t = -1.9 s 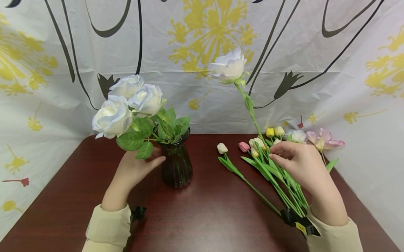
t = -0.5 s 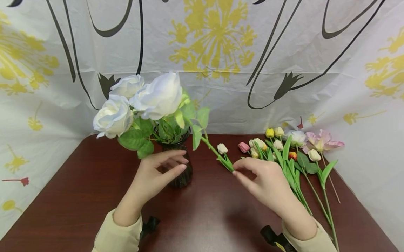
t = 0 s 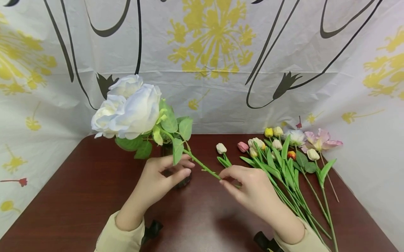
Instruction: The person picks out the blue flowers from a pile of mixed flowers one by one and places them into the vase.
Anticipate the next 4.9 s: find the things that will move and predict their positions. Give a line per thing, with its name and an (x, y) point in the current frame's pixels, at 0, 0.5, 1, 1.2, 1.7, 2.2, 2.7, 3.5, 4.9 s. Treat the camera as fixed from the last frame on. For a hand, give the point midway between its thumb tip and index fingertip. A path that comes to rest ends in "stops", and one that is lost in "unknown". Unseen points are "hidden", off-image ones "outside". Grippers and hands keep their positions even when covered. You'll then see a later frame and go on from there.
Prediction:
pale blue rose with leafy stem: (170, 137) (167, 141) (167, 142) (168, 141) (168, 139) (160, 137) (136, 128) (104, 124) (62, 121)
left hand: (195, 166) (199, 171) (199, 170) (200, 169) (198, 168) (190, 165) (172, 155) (149, 145) (120, 137)
right hand: (224, 180) (220, 184) (218, 185) (217, 186) (215, 186) (214, 184) (214, 181) (209, 171) (185, 162)

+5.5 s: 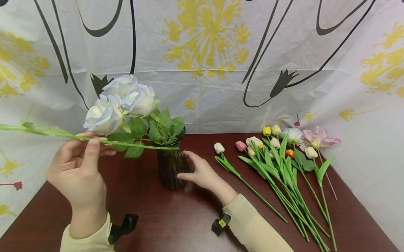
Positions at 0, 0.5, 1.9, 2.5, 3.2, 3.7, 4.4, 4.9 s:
pale blue rose with leafy stem: (33, 131) (16, 136) (9, 143) (30, 139) (55, 135) (62, 134) (73, 136) (82, 137)
left hand: (100, 137) (84, 136) (74, 138) (104, 136) (117, 136) (121, 135) (126, 136) (134, 136)

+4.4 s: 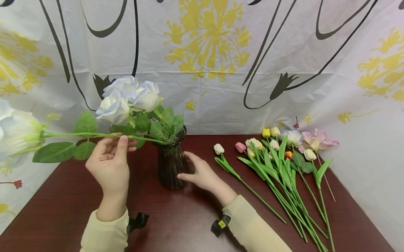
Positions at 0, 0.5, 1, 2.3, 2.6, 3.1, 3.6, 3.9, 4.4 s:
pale blue rose with leafy stem: (76, 134) (85, 135) (89, 135) (116, 126) (121, 127) (127, 129) (130, 131) stops
left hand: (129, 135) (137, 135) (139, 136) (154, 138) (154, 138) (155, 141) (164, 146) (168, 150) (170, 151)

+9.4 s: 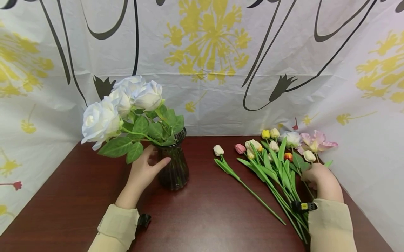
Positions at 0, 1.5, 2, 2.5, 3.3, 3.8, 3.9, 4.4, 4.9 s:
pale blue rose with leafy stem: (294, 158) (295, 158) (295, 151) (294, 142) (284, 128) (275, 123) (274, 122) (264, 119) (251, 118)

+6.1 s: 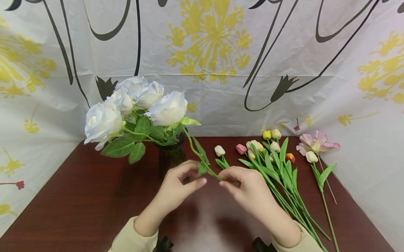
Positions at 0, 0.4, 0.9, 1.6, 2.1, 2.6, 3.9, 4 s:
pale blue rose with leafy stem: (193, 147) (186, 153) (185, 152) (180, 145) (175, 142) (146, 130) (90, 126) (86, 127)
left hand: (210, 175) (211, 177) (208, 177) (204, 172) (198, 172) (178, 160) (136, 139) (132, 138)
right hand: (223, 182) (218, 187) (216, 188) (216, 181) (219, 174) (215, 172) (194, 165) (191, 165)

